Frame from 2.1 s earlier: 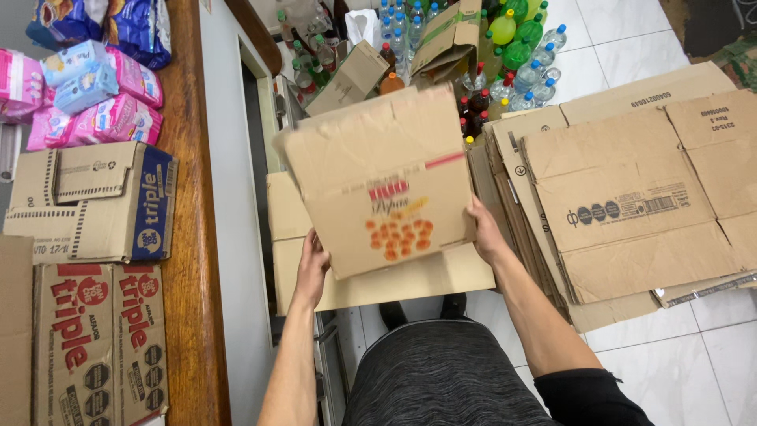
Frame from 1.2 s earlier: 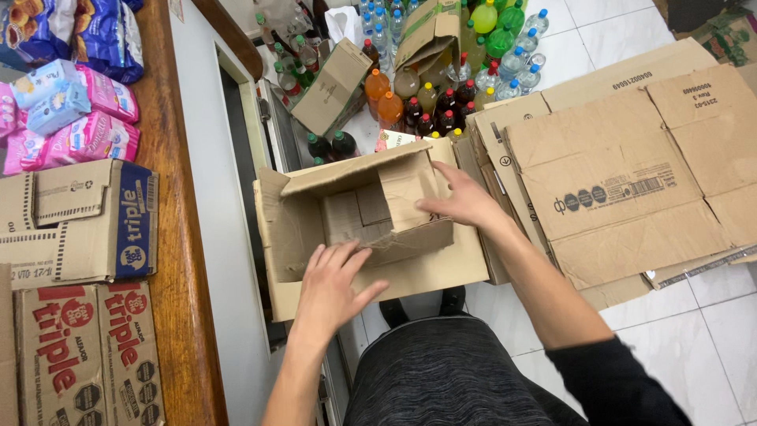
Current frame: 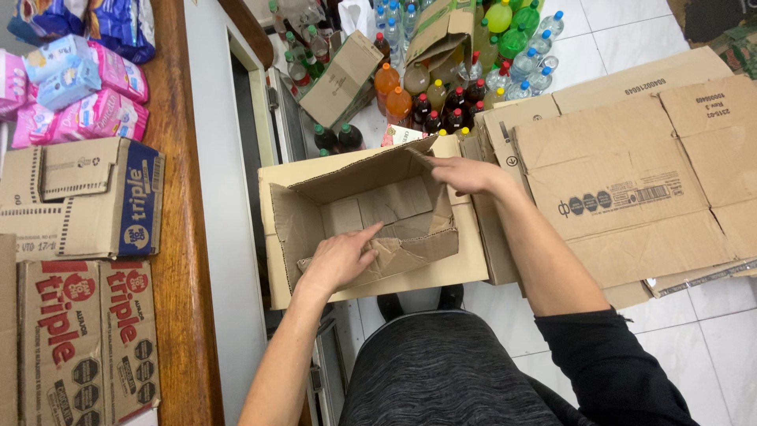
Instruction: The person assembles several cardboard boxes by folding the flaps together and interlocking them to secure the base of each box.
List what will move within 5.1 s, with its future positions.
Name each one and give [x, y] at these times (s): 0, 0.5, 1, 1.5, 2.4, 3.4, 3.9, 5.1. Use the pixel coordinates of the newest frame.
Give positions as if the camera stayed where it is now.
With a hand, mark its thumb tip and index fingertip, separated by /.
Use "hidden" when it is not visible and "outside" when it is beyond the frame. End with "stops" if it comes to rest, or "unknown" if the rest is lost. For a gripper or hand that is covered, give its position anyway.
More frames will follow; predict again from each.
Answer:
Trio Pepas cardboard box: [364, 215] [380, 201] [374, 201] [373, 210] [377, 212] [390, 209] [394, 207] [330, 418]
left hand: [373, 253]/[381, 226] [379, 235]/[382, 202] [377, 245]/[360, 176] [312, 237]/[288, 208] [313, 235]/[314, 219] [354, 197]/[351, 186] [344, 241]/[325, 231] outside
right hand: [434, 177]/[426, 160] [473, 159]/[460, 165] [445, 179]/[435, 173] [410, 171]/[409, 151] [381, 258]/[372, 231] [376, 251]/[370, 218] [446, 205]/[456, 186] [355, 356]/[330, 334]

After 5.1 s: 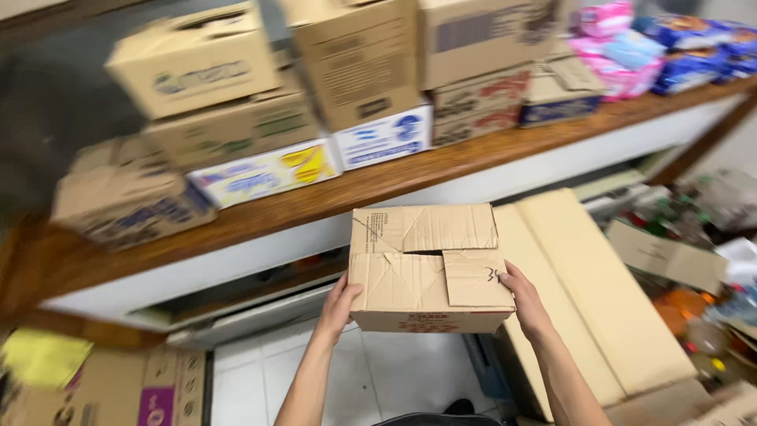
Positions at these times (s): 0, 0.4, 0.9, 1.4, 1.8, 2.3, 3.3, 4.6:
Trio Pepas cardboard box: [428, 266] [281, 313] [76, 356] outside outside [35, 205] [21, 219] hidden
left hand: [367, 280]/[357, 265] [182, 375]/[194, 343] outside outside outside outside [172, 377]/[173, 383] outside
right hand: [498, 272]/[495, 256] [352, 298]/[352, 283] [141, 340]/[148, 300] [62, 274]/[70, 240] [57, 239]/[76, 213] [79, 208]/[95, 187] [301, 416]/outside outside

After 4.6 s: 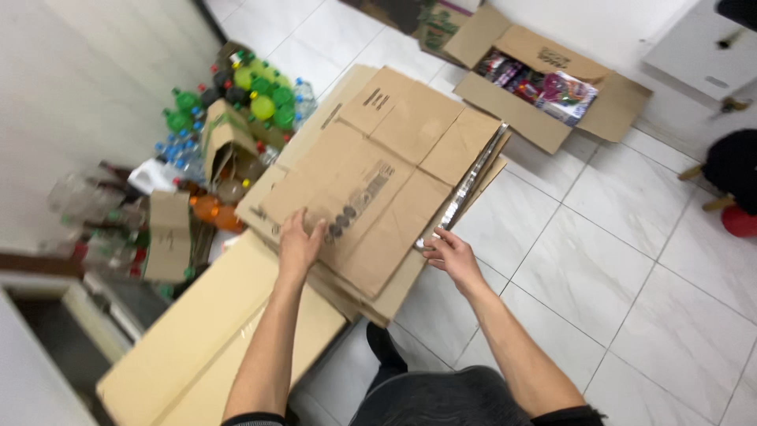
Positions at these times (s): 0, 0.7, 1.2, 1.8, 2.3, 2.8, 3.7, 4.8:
small creased brown cardboard box: [373, 183] [392, 189] [362, 194] [214, 286] [212, 335] [195, 347] [186, 362] [162, 363]
left hand: [320, 220]/[304, 209] [305, 185]/[299, 180] [253, 219]/[257, 217] [221, 403]/[221, 401] [290, 386]/[296, 381] outside [166, 408]/[113, 368] outside
right hand: [432, 239]/[436, 231] [468, 222]/[459, 221] [442, 210]/[442, 206] [290, 201]/[283, 192] [190, 253]/[191, 241] [169, 267]/[163, 254] [247, 279]/[253, 264] [214, 311]/[141, 292]

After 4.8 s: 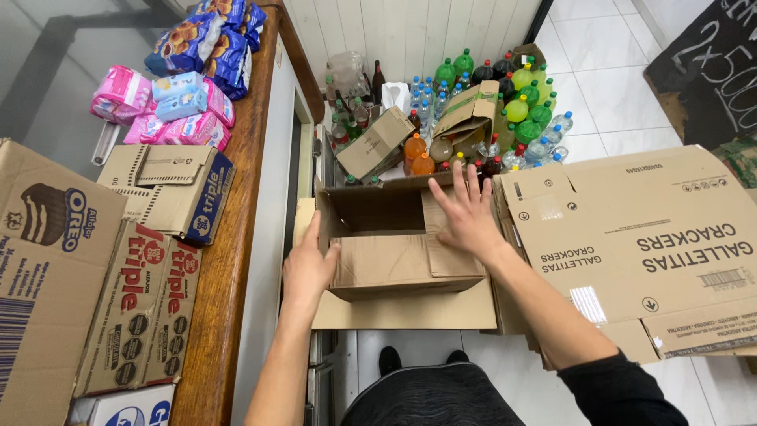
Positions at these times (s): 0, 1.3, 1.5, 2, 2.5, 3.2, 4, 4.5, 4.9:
small creased brown cardboard box: [402, 240] [391, 233] [404, 238] [410, 238] [412, 239] [414, 235] [420, 241] [409, 241] [400, 245]
left hand: [337, 245]/[317, 211] [368, 226]/[370, 208] [378, 239]/[380, 228] [370, 250]/[364, 224] [331, 227]/[331, 223] [342, 281]/[338, 253] [419, 280]/[419, 226] [404, 267]/[405, 210] [340, 265]/[328, 238]
right hand: [441, 236]/[428, 182] [407, 288]/[407, 264] [404, 288]/[401, 253] [407, 264]/[406, 235] [500, 209]/[486, 209] [493, 256]/[485, 239] [502, 249]/[498, 235] [456, 273]/[451, 259] [442, 229]/[434, 188]

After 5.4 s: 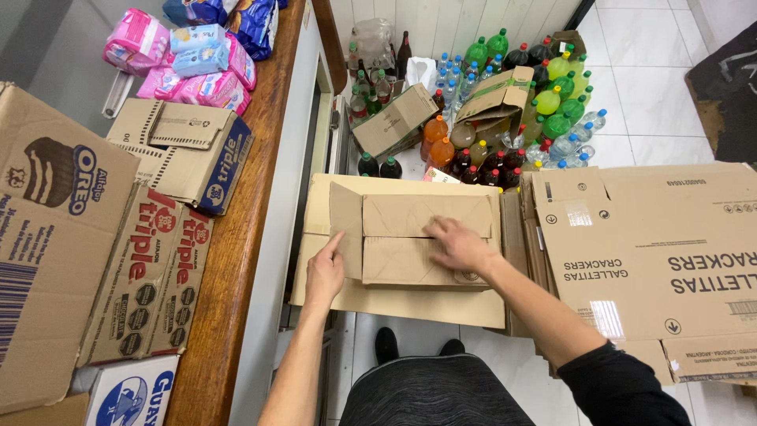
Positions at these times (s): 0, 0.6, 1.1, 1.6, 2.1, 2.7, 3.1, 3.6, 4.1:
small creased brown cardboard box: [414, 237] [424, 241] [434, 245] [440, 252] [443, 250] [436, 243] [383, 254] outside outside
left hand: [337, 255]/[344, 231] [360, 259]/[366, 242] [401, 234]/[397, 225] [415, 267]/[424, 235] [401, 239]/[365, 217] [383, 245]/[364, 243] [335, 302]/[318, 302] outside outside
right hand: [430, 258]/[421, 230] [436, 285]/[422, 263] [432, 286]/[433, 282] [425, 284]/[431, 247] [496, 250]/[522, 240] [500, 238]/[497, 242] [434, 213]/[431, 208] [319, 365]/[315, 350] outside

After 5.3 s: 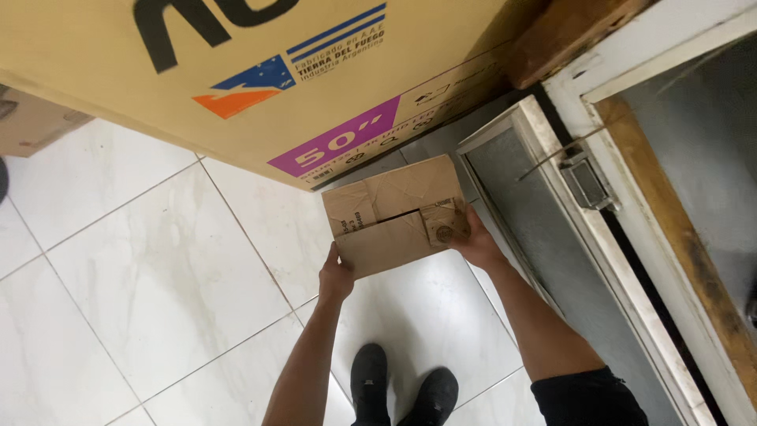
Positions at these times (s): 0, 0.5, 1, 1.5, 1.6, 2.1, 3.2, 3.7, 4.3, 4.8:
left hand: [348, 265]/[332, 244] outside outside outside unknown
right hand: [436, 240]/[459, 201] outside outside outside outside outside outside unknown

